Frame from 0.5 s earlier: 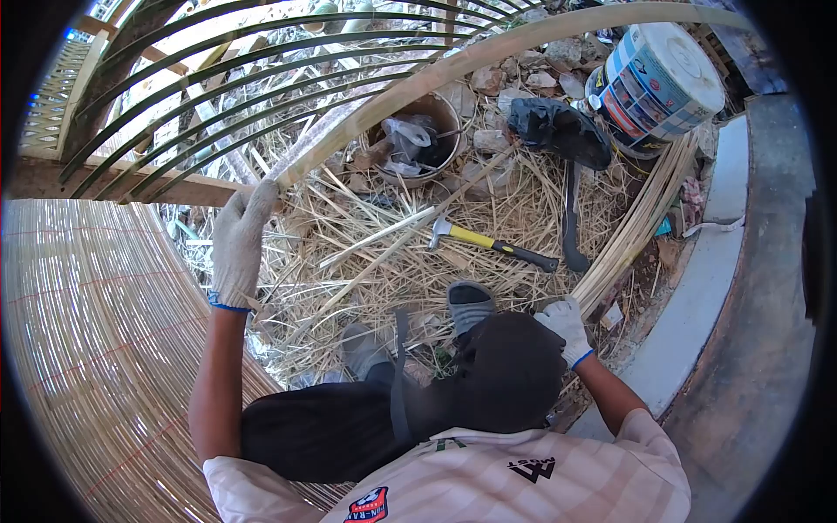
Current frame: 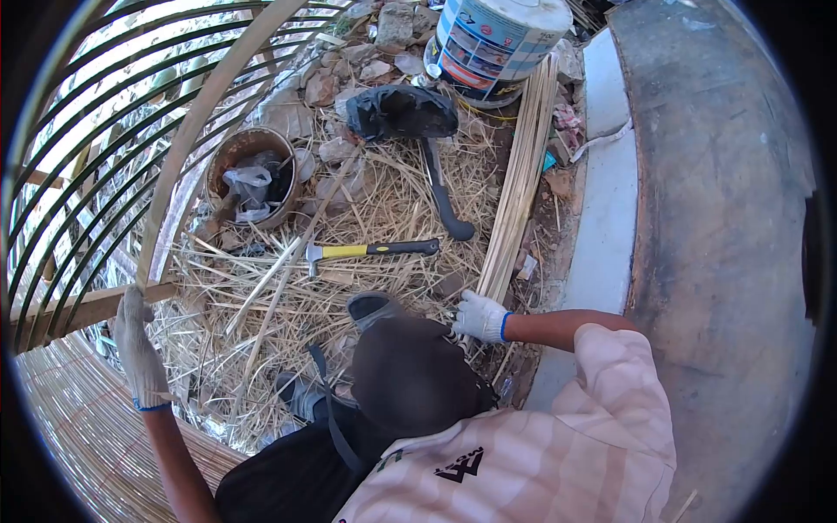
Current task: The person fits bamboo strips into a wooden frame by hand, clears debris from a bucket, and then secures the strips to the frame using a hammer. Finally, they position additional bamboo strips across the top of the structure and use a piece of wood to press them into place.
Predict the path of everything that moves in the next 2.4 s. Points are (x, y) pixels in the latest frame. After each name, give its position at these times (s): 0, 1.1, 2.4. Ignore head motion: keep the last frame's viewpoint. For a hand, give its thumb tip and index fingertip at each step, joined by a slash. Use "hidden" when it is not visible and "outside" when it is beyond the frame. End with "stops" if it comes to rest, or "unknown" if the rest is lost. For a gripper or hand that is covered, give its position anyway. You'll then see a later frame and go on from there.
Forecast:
long wide bamboo strip: (209, 94) (211, 96) (144, 84)
bundle of thin bamboo strips: (519, 190) (540, 178) (492, 175)
dark wooden block: hidden (484, 295) (604, 236)
left hand: (128, 293)/(144, 295) (125, 289)/(145, 306) (92, 307)/(124, 307)
right hand: (469, 331)/(468, 327) (495, 313)/(503, 282) (799, 193)/(772, 104)

